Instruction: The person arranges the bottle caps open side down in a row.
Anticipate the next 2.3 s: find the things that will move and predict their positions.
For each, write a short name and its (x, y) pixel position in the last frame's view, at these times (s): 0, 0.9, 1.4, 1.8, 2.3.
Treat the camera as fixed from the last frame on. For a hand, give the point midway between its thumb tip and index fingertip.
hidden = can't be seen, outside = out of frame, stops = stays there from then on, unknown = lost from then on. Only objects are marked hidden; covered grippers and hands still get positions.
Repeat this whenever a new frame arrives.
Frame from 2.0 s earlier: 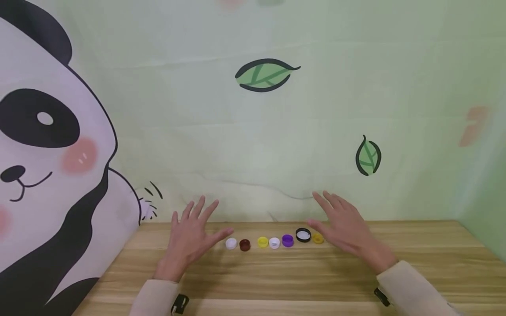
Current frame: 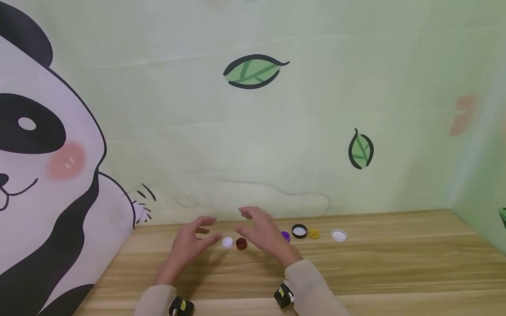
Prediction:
left hand: (219, 221) (222, 229) (222, 234) stops
right hand: (236, 213) (229, 225) (227, 230) (228, 236) (226, 236)

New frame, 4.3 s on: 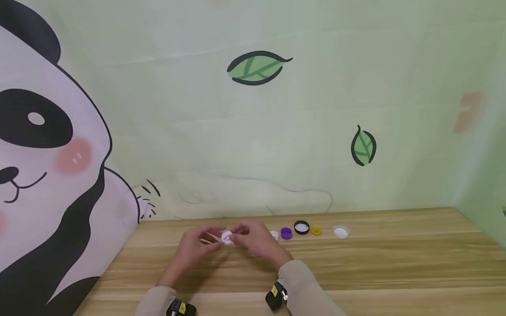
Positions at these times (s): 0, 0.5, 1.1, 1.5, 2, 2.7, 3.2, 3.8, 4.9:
white bottle cap with printed top: (227, 237) (225, 240) (225, 247) (224, 251) (223, 255) stops
left hand: (225, 229) (225, 234) (225, 241) (224, 245) (223, 249) (224, 250) (225, 249) (230, 234) (238, 230)
right hand: (229, 230) (227, 236) (227, 241) (226, 245) (225, 249) (226, 250) (225, 249) (235, 229) (242, 230)

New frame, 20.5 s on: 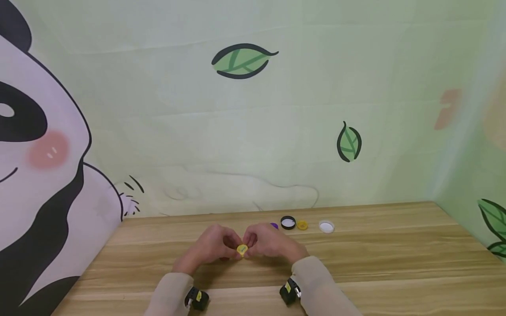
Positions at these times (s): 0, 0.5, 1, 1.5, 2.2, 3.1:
left hand: (240, 245) (240, 246) (239, 246) (241, 246) (246, 233) (250, 221)
right hand: (243, 244) (243, 245) (243, 246) (243, 246) (246, 235) (257, 220)

